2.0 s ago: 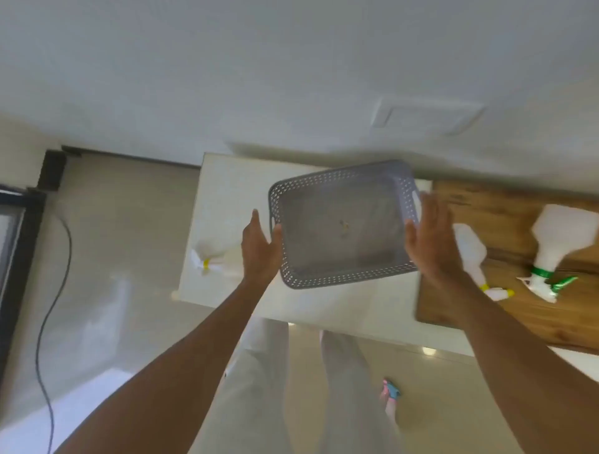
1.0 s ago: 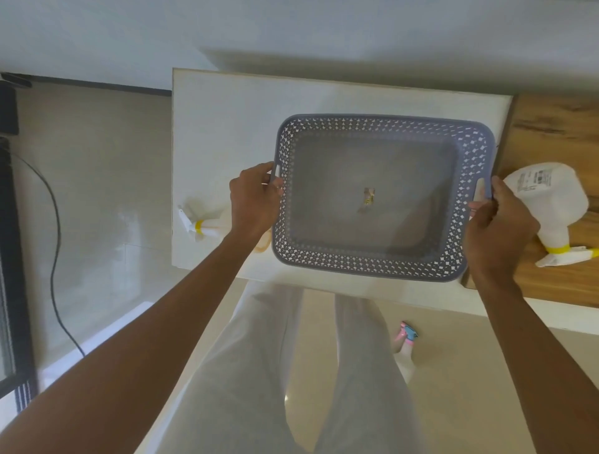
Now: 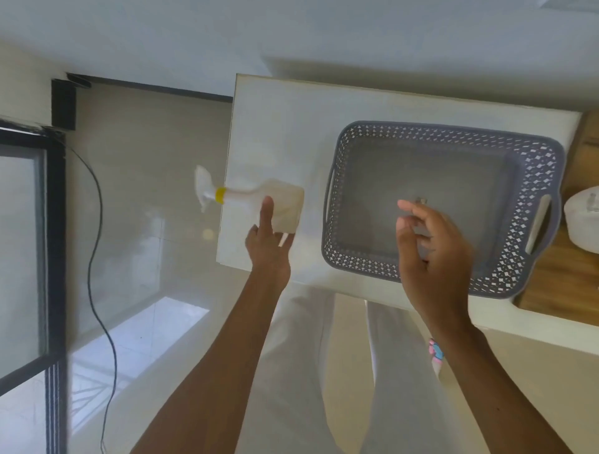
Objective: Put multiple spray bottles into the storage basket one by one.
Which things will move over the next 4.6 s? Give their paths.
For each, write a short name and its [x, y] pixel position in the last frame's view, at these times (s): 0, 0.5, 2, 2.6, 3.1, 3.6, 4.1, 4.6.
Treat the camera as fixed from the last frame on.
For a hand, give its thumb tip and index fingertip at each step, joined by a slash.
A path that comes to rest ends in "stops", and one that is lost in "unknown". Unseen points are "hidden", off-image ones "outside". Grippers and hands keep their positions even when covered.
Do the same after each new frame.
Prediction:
spray bottle with white nozzle and yellow collar: [262, 202] [362, 182] [373, 163] stops
spray bottle with yellow nozzle and yellow collar: [584, 219] [584, 219] [584, 219] outside outside [437, 179] [438, 163] [439, 166]
left hand: [274, 200]/[277, 209] [383, 200]/[329, 178] [501, 275]/[509, 258] outside outside [460, 223]/[413, 176] [440, 191]/[410, 157] [428, 204]/[404, 166]
right hand: [409, 220]/[405, 203] [356, 173]/[383, 152] [551, 249]/outside outside outside [483, 182]/[507, 162] [456, 172]/[476, 153] [454, 180]/[490, 158]

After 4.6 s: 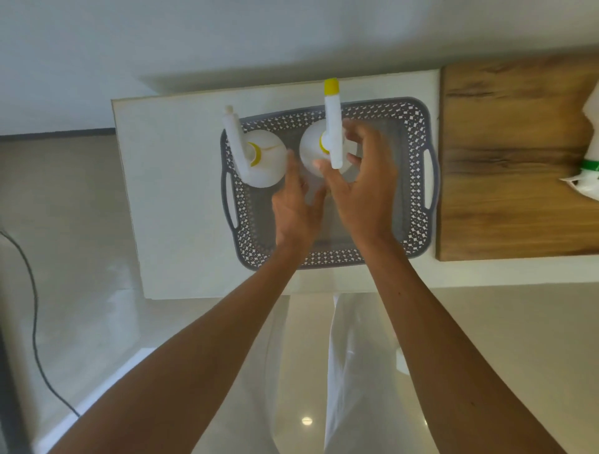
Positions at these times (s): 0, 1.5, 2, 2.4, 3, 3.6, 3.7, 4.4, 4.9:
spray bottle with green collar and trigger: [592, 150] outside [463, 158] [402, 144] [394, 147] stops
left hand: [323, 184]/[291, 153] outside [464, 191]/[397, 145] [410, 184]/[360, 151] [385, 178]/[356, 150] [378, 198]/[348, 171] [370, 214]/[340, 188] [195, 389]/[175, 371] [92, 388]/[80, 373]
right hand: [323, 155]/[349, 126] outside [462, 155]/[487, 126] [411, 137]/[431, 114] [397, 147]/[418, 127] [395, 178]/[440, 139] [389, 198]/[435, 156] [247, 358]/[259, 315] [108, 382]/[105, 342]

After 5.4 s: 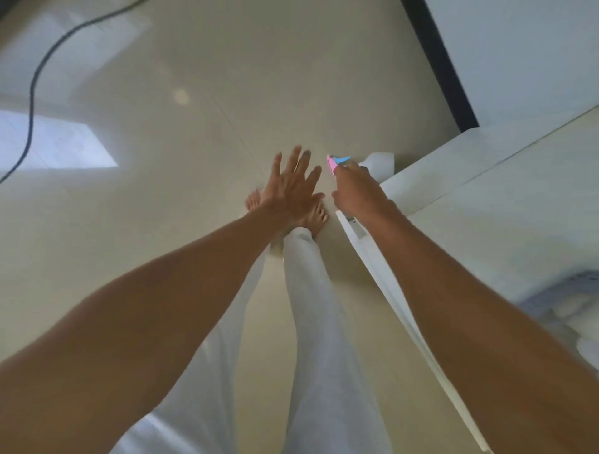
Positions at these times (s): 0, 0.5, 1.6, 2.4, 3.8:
spray bottle with pink head and blue collar: [373, 166] [370, 162] [318, 133] outside [552, 375]
left hand: [323, 191]/[317, 163] [317, 172]/[314, 157] [318, 175]/[302, 134] outside/[527, 395] [534, 433]/[546, 384]
right hand: [340, 190]/[338, 170] [348, 180]/[333, 159] [317, 120]/[333, 106] outside [576, 438]/outside

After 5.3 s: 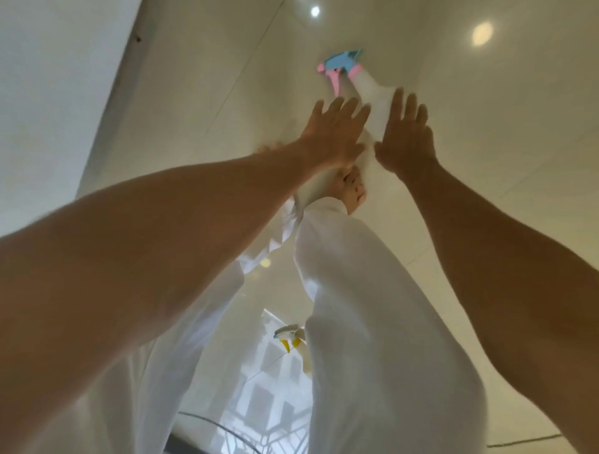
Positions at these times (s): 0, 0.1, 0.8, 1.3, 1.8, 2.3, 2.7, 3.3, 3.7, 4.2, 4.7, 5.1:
spray bottle with blue head and pink collar: [373, 96] [373, 96] [266, 83] hidden hidden outside outside outside stops
left hand: [360, 141]/[361, 101] [359, 132]/[358, 93] outside/[274, 66] unknown
right hand: [382, 141]/[405, 88] [376, 139]/[405, 82] [304, 133]/[299, 31] unknown

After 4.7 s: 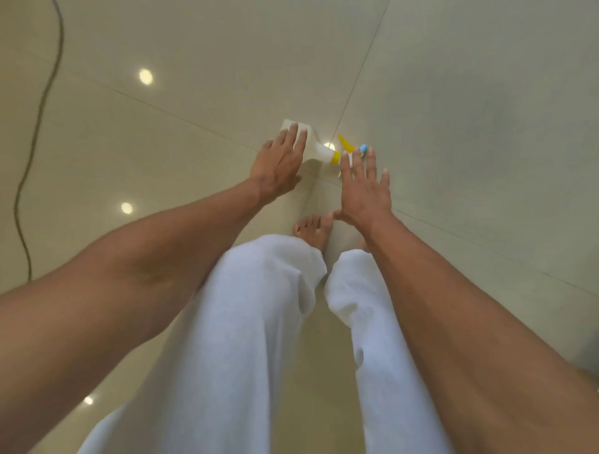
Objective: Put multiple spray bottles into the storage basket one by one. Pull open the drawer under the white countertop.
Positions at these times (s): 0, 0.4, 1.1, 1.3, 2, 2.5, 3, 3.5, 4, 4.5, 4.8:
spray bottle with yellow trigger and blue nozzle: [314, 147] [316, 154] outside outside outside outside outside outside outside stops
left hand: [297, 176]/[298, 127] [295, 175]/[299, 132] outside unknown

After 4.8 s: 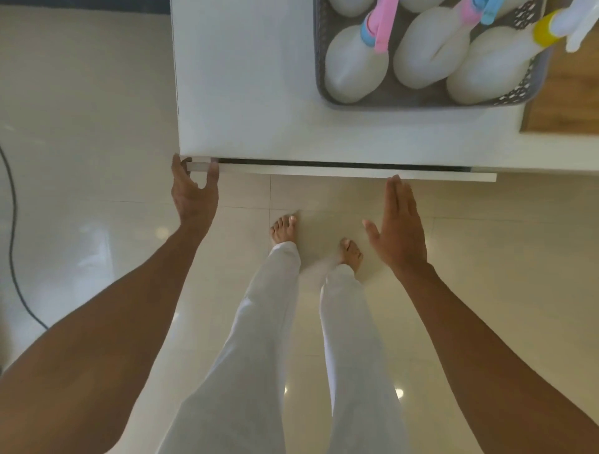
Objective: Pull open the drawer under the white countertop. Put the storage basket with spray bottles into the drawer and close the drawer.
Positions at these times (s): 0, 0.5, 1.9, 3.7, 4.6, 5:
gray perforated storage basket: [426, 47] [426, 47] [426, 47] [426, 47] [408, 128] [399, 170]
white drawer: [339, 170] [339, 174] [339, 222] [340, 249] stops
left hand: [216, 164]/[179, 156] [321, 225]/[311, 184] [329, 342]/[310, 296] unknown
right hand: [367, 219]/[395, 179] [353, 227]/[378, 187] [343, 339]/[366, 300] unknown

